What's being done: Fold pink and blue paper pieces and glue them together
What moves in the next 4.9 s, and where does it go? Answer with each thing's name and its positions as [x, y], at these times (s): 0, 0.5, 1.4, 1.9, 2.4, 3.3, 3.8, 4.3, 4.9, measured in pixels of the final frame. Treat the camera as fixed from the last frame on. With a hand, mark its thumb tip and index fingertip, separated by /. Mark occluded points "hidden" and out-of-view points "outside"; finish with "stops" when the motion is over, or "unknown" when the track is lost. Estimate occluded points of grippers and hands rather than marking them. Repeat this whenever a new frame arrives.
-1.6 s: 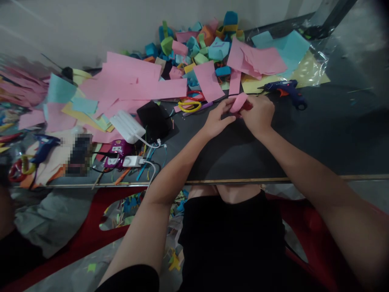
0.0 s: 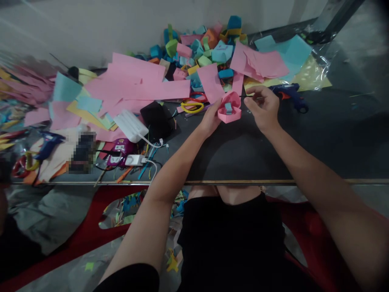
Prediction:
pink folded paper box with blue insert: [230, 108] [233, 116] [235, 118] [235, 118] [229, 110] [229, 103] [232, 100] stops
left hand: [220, 95]/[230, 98] [230, 100]/[236, 106] [232, 98]/[242, 109] [231, 99]/[239, 112] [216, 94]/[226, 99] [212, 98]/[224, 92] [213, 98]/[222, 99] [214, 96]/[223, 92] [219, 99]/[224, 90]
right hand: [242, 97]/[245, 92] [230, 114]/[232, 108] [235, 117]/[235, 113] [233, 117]/[234, 112] [232, 104]/[232, 107] [223, 121]/[235, 90] [227, 116]/[239, 87] [230, 113]/[238, 86] [232, 113]/[236, 90]

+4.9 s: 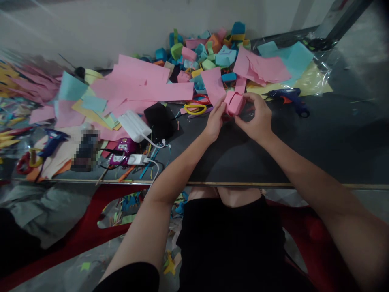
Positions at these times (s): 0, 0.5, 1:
right hand: [235, 116]/[239, 94] [234, 117]/[234, 95] [231, 117]/[229, 98]

